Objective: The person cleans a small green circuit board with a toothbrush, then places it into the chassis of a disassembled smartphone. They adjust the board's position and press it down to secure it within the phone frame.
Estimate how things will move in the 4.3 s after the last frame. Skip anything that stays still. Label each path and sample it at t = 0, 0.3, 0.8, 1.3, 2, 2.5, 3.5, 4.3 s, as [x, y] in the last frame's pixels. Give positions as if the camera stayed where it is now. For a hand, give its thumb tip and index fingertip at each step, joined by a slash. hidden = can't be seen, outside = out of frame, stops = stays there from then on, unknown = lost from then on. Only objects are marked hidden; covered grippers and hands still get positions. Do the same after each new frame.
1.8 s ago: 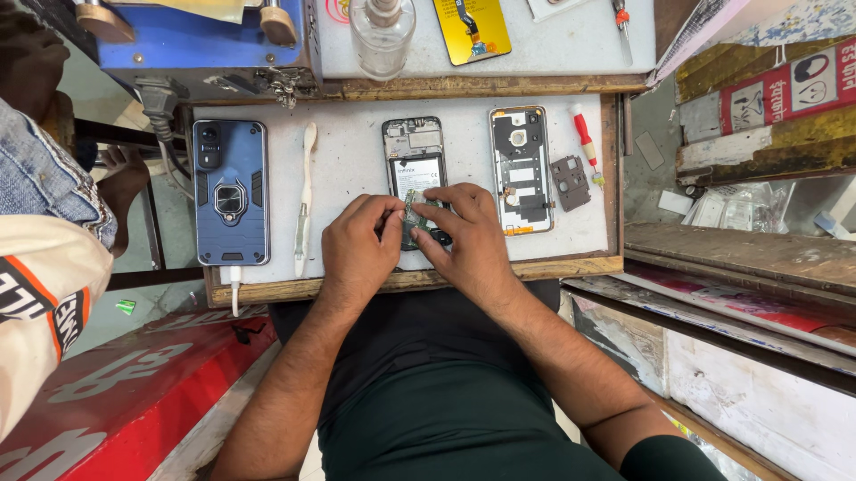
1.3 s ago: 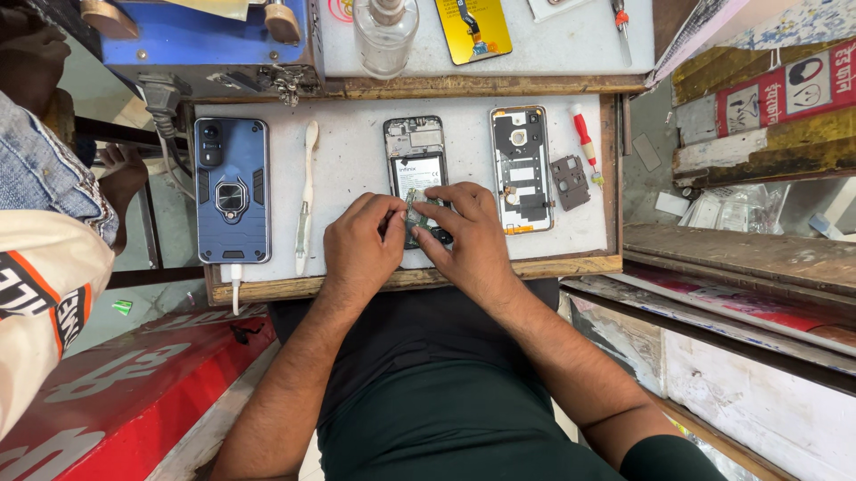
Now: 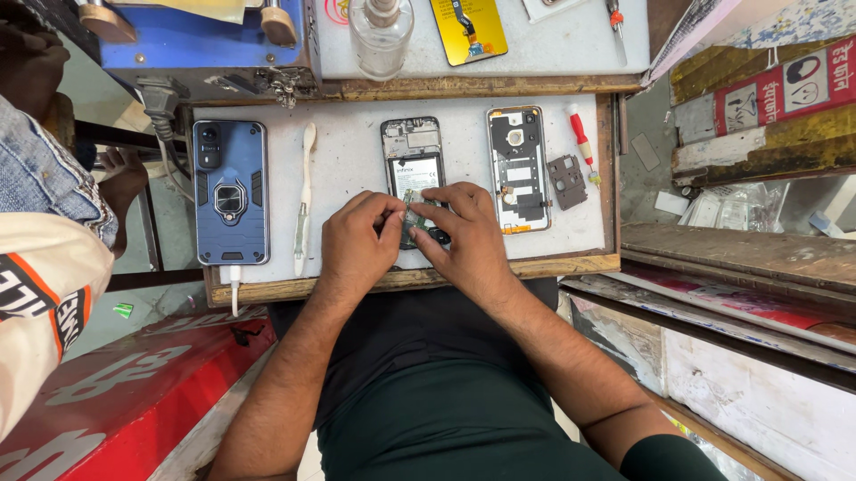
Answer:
white toothbrush: [305, 200] [305, 200] [305, 200] [305, 200] [305, 200] [305, 200] [305, 200] [334, 216]
left hand: [399, 213]/[399, 210] [399, 213]/[399, 210] [399, 214]/[397, 211] [399, 216]/[400, 213] [397, 215]/[399, 212] [399, 211]/[399, 206] [278, 92]/[268, 95] [339, 229]/[327, 190]
right hand: [414, 235]/[415, 208] [413, 235]/[415, 207] [414, 235]/[415, 206] [413, 237]/[416, 209] [414, 235]/[415, 208] [414, 234]/[415, 207] [445, 224]/[435, 213] outside

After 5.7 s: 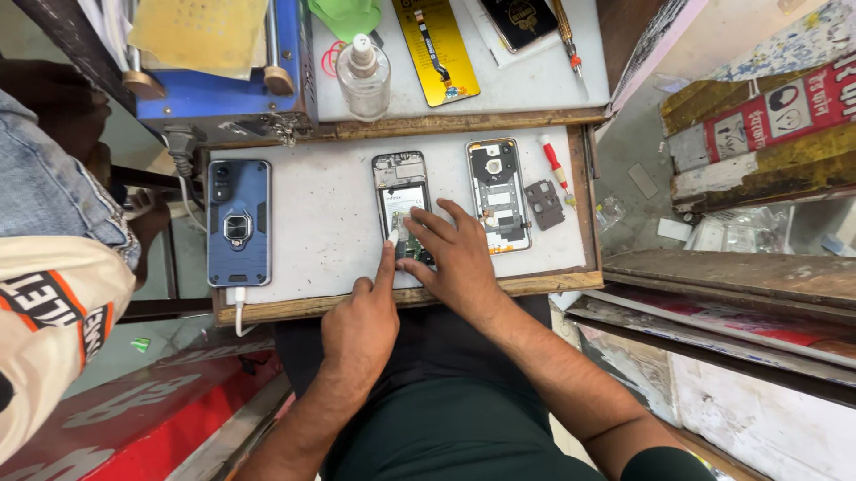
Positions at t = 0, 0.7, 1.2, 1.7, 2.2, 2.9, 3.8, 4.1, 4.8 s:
white toothbrush: [387, 271] [395, 273] [394, 283] [366, 262] [360, 256] [379, 275] [385, 275] [351, 293] [296, 222]
left hand: [387, 297]/[388, 251] [394, 284]/[395, 235] [397, 291]/[394, 241] [383, 264]/[379, 226] [380, 260]/[380, 227] [392, 274]/[391, 240] [395, 280]/[397, 249] [365, 293]/[363, 261] [410, 282]/[424, 248]
right hand: [402, 268]/[407, 221] [411, 266]/[410, 222] [411, 269]/[411, 222] [405, 271]/[411, 223] [405, 270]/[409, 232] [406, 269]/[411, 239] [408, 265]/[411, 237] [406, 268]/[412, 234] [415, 284]/[435, 239]

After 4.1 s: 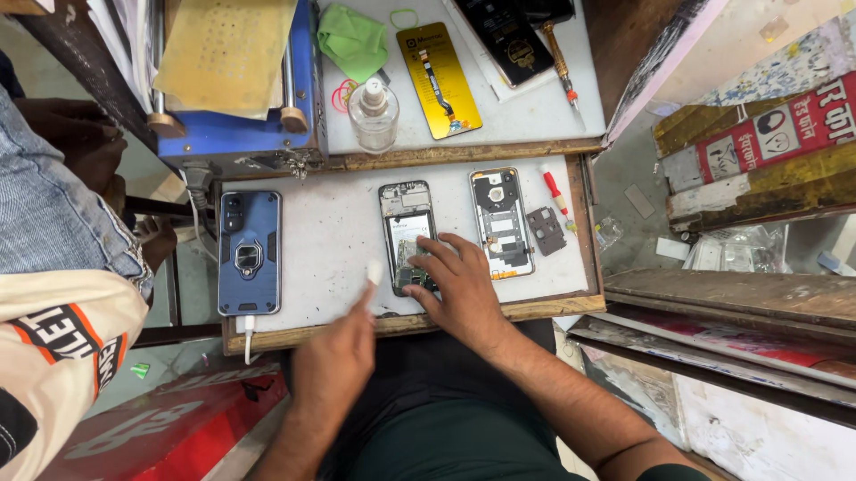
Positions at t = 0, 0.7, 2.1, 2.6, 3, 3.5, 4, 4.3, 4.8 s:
small green circuit board: [411, 265] [428, 267] [406, 261] [404, 250] [409, 252] stops
white toothbrush: [356, 318] [302, 248] [302, 248] [302, 248] [302, 248] [306, 245] stops
clear spray bottle: [373, 114] [373, 114] [373, 114] [373, 114] [373, 114] [373, 114] [373, 114] [373, 114] [378, 180]
left hand: [368, 317]/[367, 285] [413, 305]/[427, 272] [400, 275]/[389, 242] [407, 279]/[397, 234] [399, 279]/[385, 236] [320, 284]/[302, 251] [324, 283]/[306, 260] [362, 224]/[332, 180] [381, 201]/[338, 140]
right hand: [409, 291]/[414, 258] [418, 307]/[437, 263] unknown

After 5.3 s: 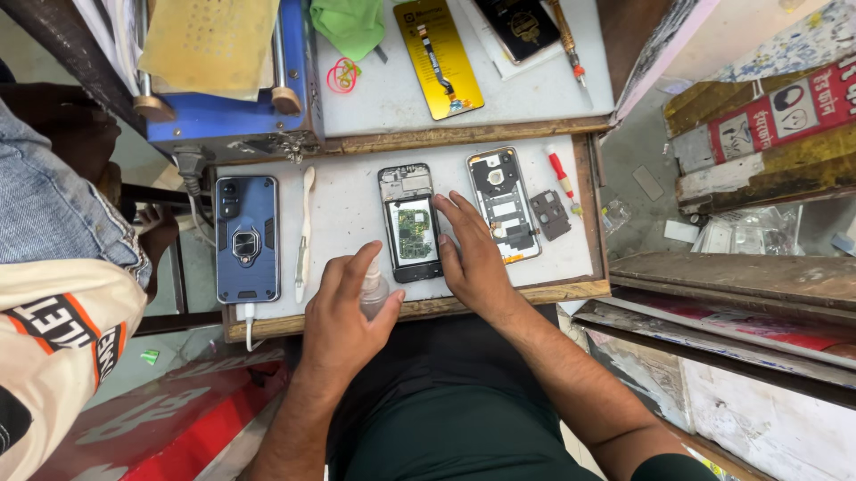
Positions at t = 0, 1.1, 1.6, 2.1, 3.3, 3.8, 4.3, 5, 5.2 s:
white toothbrush: [305, 235] [305, 235] [305, 235] [308, 228] [396, 294] [398, 268] [395, 279] [396, 269] [393, 302]
clear spray bottle: [370, 287] [371, 284] [382, 75] [387, 68] stops
left hand: [397, 297]/[373, 244] [398, 286]/[375, 249] [418, 88]/[363, 25] [332, 244]/[312, 213] [408, 320]/[398, 277] [409, 311]/[402, 269] [408, 321]/[399, 275] [404, 307]/[398, 266] [403, 332]/[397, 285]
right hand: [444, 241]/[438, 200] [470, 232]/[464, 206] [418, 258]/[422, 200] [416, 265]/[422, 207] [417, 265]/[423, 220] [420, 265]/[424, 220] stops

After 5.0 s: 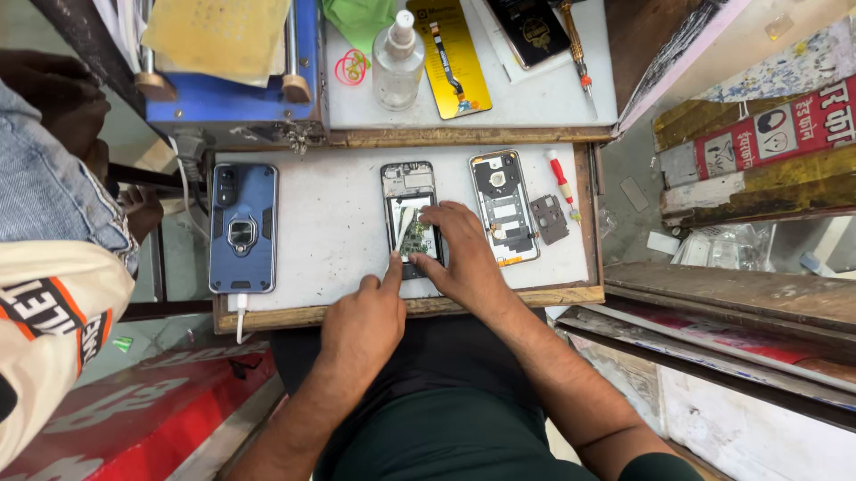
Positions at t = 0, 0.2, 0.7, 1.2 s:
white toothbrush: [392, 266] [388, 299] [362, 291] [382, 287]
left hand: [395, 304]/[391, 263] [393, 330]/[389, 282] [365, 322]/[363, 282] [384, 316]/[380, 272]

